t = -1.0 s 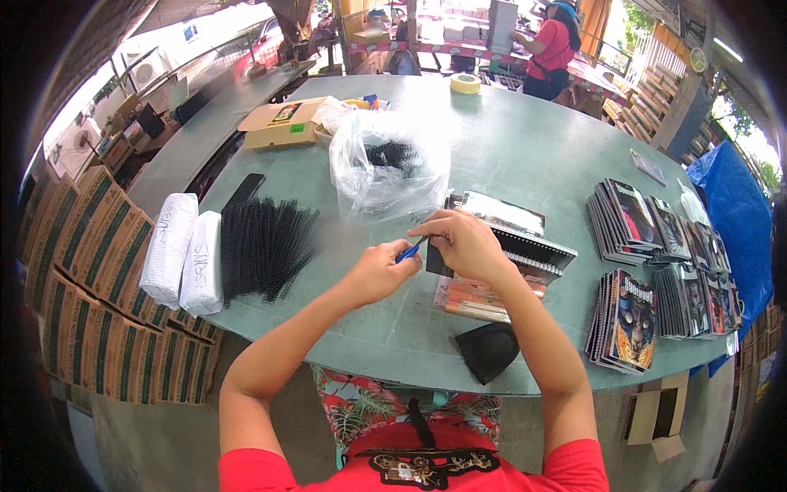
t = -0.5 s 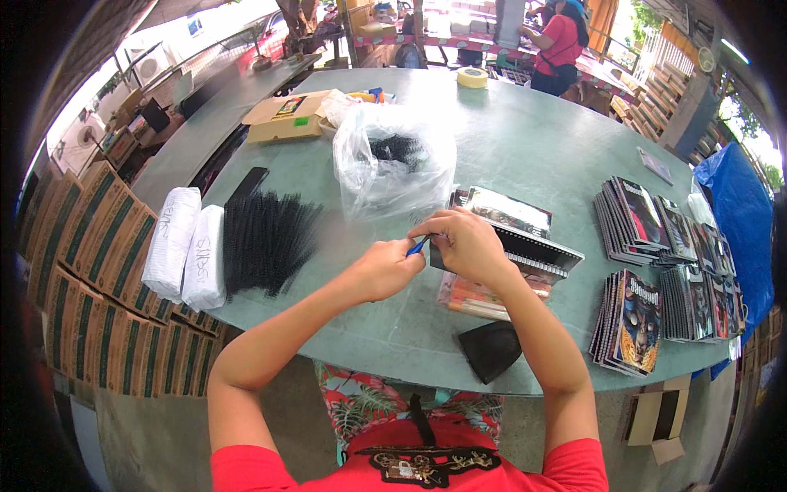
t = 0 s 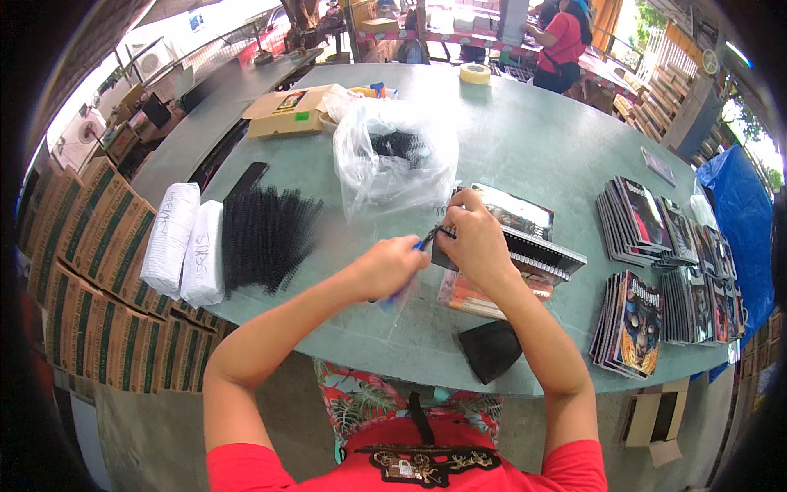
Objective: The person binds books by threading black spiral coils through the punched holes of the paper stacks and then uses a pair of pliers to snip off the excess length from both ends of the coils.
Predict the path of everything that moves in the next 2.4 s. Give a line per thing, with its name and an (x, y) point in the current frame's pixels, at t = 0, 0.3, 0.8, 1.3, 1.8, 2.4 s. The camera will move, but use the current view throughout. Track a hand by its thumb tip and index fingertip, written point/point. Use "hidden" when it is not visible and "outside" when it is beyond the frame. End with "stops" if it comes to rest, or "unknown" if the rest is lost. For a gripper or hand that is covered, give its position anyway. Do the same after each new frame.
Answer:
blue-handled pliers: (417, 250) (401, 257) (351, 299) stops
spiral-bound Warriors book: (521, 256) (494, 254) (506, 252) (639, 323) stops
punched unbound book: hidden hidden (531, 250) (531, 250) (531, 250) (516, 255)
left hand: (425, 260)/(415, 266) (407, 269)/(404, 255) (298, 266)/(287, 263) (275, 255)/(267, 255) (190, 195)/(203, 182) (436, 236)/(434, 221)
right hand: (440, 235)/(448, 228) (427, 167)/(431, 132) (545, 286)/(547, 263) (607, 294)/(617, 293) (540, 245)/(563, 222) (460, 236)/(465, 227)

